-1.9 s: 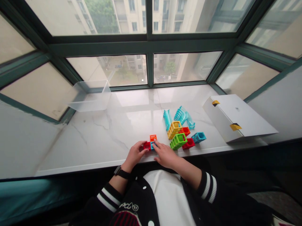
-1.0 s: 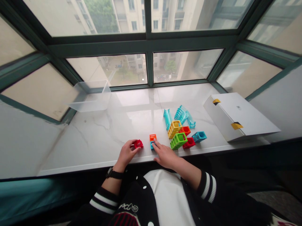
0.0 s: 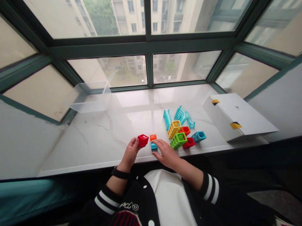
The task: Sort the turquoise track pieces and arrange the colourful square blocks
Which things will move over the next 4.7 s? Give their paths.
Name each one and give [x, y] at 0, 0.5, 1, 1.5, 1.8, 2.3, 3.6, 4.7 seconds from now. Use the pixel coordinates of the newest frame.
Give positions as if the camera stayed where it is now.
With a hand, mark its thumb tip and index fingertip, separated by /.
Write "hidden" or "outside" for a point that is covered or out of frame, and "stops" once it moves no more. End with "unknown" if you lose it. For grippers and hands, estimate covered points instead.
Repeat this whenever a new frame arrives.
orange square block: [153, 137] [153, 137] [152, 142] [152, 145] [148, 147] [137, 139] [152, 143] [186, 136]
left hand: [138, 139]/[141, 141] [140, 139]/[141, 140] [139, 143]/[141, 142] [144, 146]/[144, 141] [148, 149]/[151, 141] [139, 140]/[137, 134] [147, 144]/[154, 135] [178, 135]/[176, 131]
right hand: [154, 152]/[150, 141] [156, 155]/[154, 147] [157, 152]/[158, 149] [159, 153]/[159, 151] [158, 154]/[157, 152] [157, 149]/[157, 148] [154, 149]/[151, 135] [182, 143]/[187, 124]

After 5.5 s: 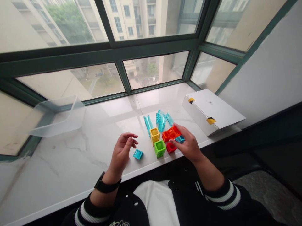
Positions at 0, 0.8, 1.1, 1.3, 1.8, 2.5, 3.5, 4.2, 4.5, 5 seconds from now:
left hand: [131, 138]/[133, 137] [125, 153]/[125, 150] [125, 154]/[126, 151] [125, 154]/[126, 151] [125, 154]/[126, 152] [125, 154]/[126, 152] [124, 156]/[123, 152] [124, 160]/[122, 154] [120, 158]/[119, 155] [123, 159]/[127, 158]
right hand: [171, 139]/[174, 124] [167, 137]/[166, 126] [167, 137]/[165, 126] [167, 137]/[165, 126] [167, 137]/[165, 127] [168, 137]/[165, 127] [170, 135]/[169, 123] [165, 147]/[158, 143] [157, 156]/[147, 155] [137, 170]/[129, 156]

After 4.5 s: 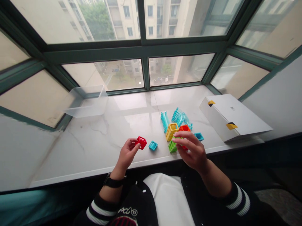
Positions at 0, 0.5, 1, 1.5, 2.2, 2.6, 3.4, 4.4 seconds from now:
red square block: [141, 143] [153, 143] [160, 143] [167, 142] [200, 138] [196, 141] [190, 142] [189, 141]
left hand: [139, 144]/[137, 142] [147, 143]/[150, 144] [153, 141]/[158, 138] [161, 143]/[165, 139] [175, 137]/[174, 136] [165, 145]/[166, 142] [148, 147]/[149, 147] [149, 148]/[149, 148]
right hand: [179, 146]/[173, 142] [159, 154]/[156, 140] [166, 148]/[163, 136] [165, 149]/[170, 130] [193, 145]/[203, 128] [191, 146]/[197, 133] [186, 147]/[191, 135] [184, 146]/[191, 135]

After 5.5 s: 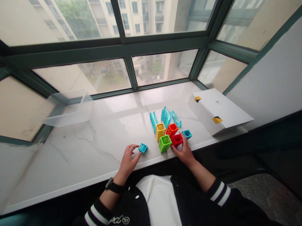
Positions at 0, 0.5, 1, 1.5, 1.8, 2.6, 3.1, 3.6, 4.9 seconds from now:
blue square block: [143, 148] [142, 148] [135, 149] [126, 155] [125, 160] [161, 148] [181, 143] [192, 138] [189, 132]
left hand: [140, 152]/[140, 147] [143, 152]/[141, 149] [133, 149]/[133, 148] [125, 156]/[128, 151] [124, 156]/[129, 153] [152, 148]/[154, 145] [153, 144]/[157, 140] [142, 154]/[142, 148] [136, 157]/[135, 146]
right hand: [173, 146]/[180, 133] [180, 146]/[188, 131] [176, 146]/[177, 136] [142, 163]/[134, 152] [140, 162]/[135, 157] [158, 158]/[162, 136] [174, 154]/[181, 133] [184, 147]/[192, 130] [185, 136]/[191, 126]

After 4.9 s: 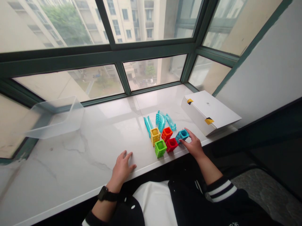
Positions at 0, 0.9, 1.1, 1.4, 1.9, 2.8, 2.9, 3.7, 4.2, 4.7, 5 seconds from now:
left hand: [132, 165]/[131, 153] [133, 164]/[131, 153] [133, 165]/[131, 153] [133, 165]/[131, 153] [134, 165]/[132, 154] [136, 158]/[136, 152] [131, 159]/[131, 153] [122, 161]/[123, 158] [123, 162]/[125, 160] [125, 162]/[126, 161] [126, 162]/[128, 162]
right hand: [180, 139]/[185, 128] [177, 138]/[181, 128] [177, 139]/[182, 127] [181, 140]/[181, 129] [175, 145]/[170, 142] [176, 144]/[170, 140] [176, 144]/[170, 140] [174, 152]/[168, 148] [144, 182]/[136, 178] [142, 174]/[137, 168] [143, 174]/[138, 169]

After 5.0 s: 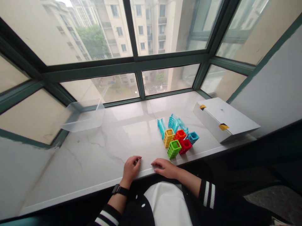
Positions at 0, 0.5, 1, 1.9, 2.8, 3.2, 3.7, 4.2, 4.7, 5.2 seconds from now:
red square block: [186, 144] [186, 144] [185, 145] [183, 145] [156, 158] [152, 154] stops
stack of red blocks: [184, 149] hidden hidden [181, 149] [146, 163] [144, 159] stops
green square block: [175, 147] [175, 148] [174, 149] [139, 146] [142, 144] [143, 144] [140, 146] [139, 144] [142, 140] [143, 138]
green square block: [171, 154] [171, 154] [170, 153] [132, 151] [136, 145] [137, 145] [136, 147] [127, 154] [125, 152] [126, 149]
left hand: [140, 159]/[141, 159] [140, 159]/[141, 159] [141, 159]/[142, 158] [134, 154]/[132, 147] [136, 148]/[135, 141] [137, 149]/[135, 140] [137, 150]/[134, 139] [125, 156]/[127, 146] [124, 154]/[123, 148] [125, 156]/[126, 143]
right hand: [155, 172]/[151, 166] [169, 156]/[163, 152] [176, 152]/[170, 148] [187, 149]/[180, 141] [159, 162]/[152, 156] [158, 156]/[150, 150] [142, 149]/[140, 143] [143, 144]/[139, 138] [146, 141]/[145, 138] [146, 140]/[147, 138]

